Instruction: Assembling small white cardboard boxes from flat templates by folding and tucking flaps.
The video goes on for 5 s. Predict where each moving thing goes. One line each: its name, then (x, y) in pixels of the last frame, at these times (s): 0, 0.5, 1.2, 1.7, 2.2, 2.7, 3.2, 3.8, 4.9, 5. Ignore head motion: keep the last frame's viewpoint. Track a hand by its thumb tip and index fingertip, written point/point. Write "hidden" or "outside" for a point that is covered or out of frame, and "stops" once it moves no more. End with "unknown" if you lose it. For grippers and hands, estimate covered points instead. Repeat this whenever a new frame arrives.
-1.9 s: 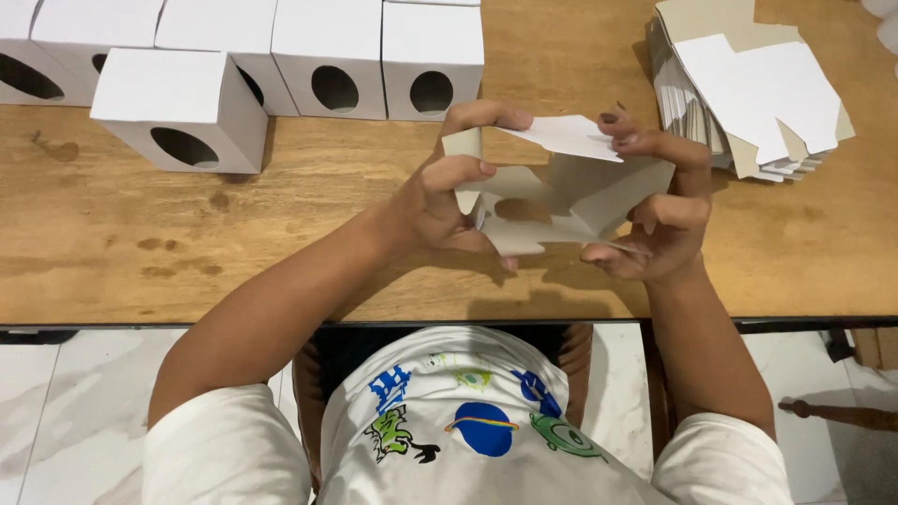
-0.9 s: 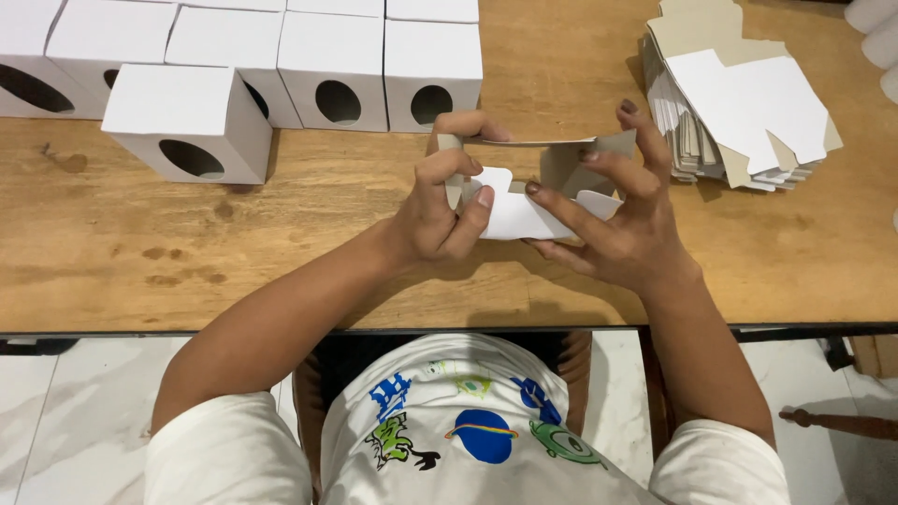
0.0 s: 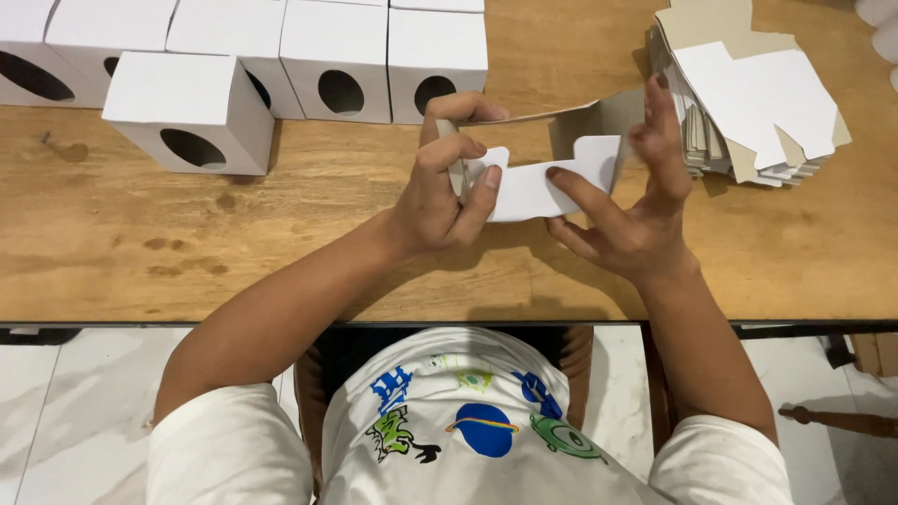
white cardboard box with open flaps: (544, 164) (552, 160) (558, 159) (555, 151) (575, 145) (546, 100) (576, 119) (582, 126) (585, 158) (585, 161)
left hand: (489, 165)/(476, 150) (524, 188)/(501, 145) (544, 226)/(516, 181) (539, 213)/(541, 202) (550, 179)/(540, 193) (511, 143)/(507, 138) (519, 150)/(527, 167) (541, 170)/(506, 178) (510, 164)/(493, 106) (510, 161)/(495, 108)
right hand: (545, 211)/(555, 170) (542, 222)/(544, 170) (556, 202)/(549, 183) (548, 195)/(544, 202) (555, 181)/(560, 188) (625, 129)/(664, 143) (562, 167)/(575, 162) (580, 169)/(599, 170) (753, 184)/(741, 157) (726, 183)/(681, 153)

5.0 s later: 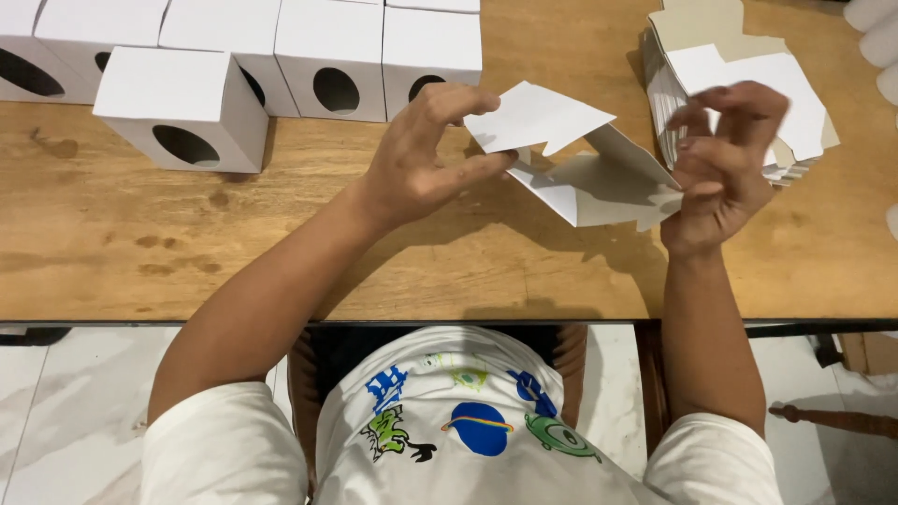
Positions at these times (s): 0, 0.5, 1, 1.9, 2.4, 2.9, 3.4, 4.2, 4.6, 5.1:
white cardboard box with open flaps: (578, 160) (574, 154) (560, 163) (557, 165) (548, 196) (552, 192) (567, 169) (554, 181) (545, 149) (545, 145)
left hand: (504, 160)/(489, 107) (503, 144)/(508, 118) (497, 157)/(510, 135) (509, 178)/(515, 142) (523, 176)/(528, 166) (542, 207)/(543, 200) (493, 138)/(475, 162) (492, 149)/(512, 100) (492, 165)/(521, 109) (502, 174)/(501, 183)
right hand: (716, 182)/(673, 153) (633, 246)/(641, 122) (626, 179)/(601, 169) (586, 197)/(585, 198) (563, 233)/(565, 188) (588, 200)/(585, 218) (715, 176)/(693, 167) (603, 226)/(605, 193) (590, 163)/(626, 125) (601, 141)/(632, 83)

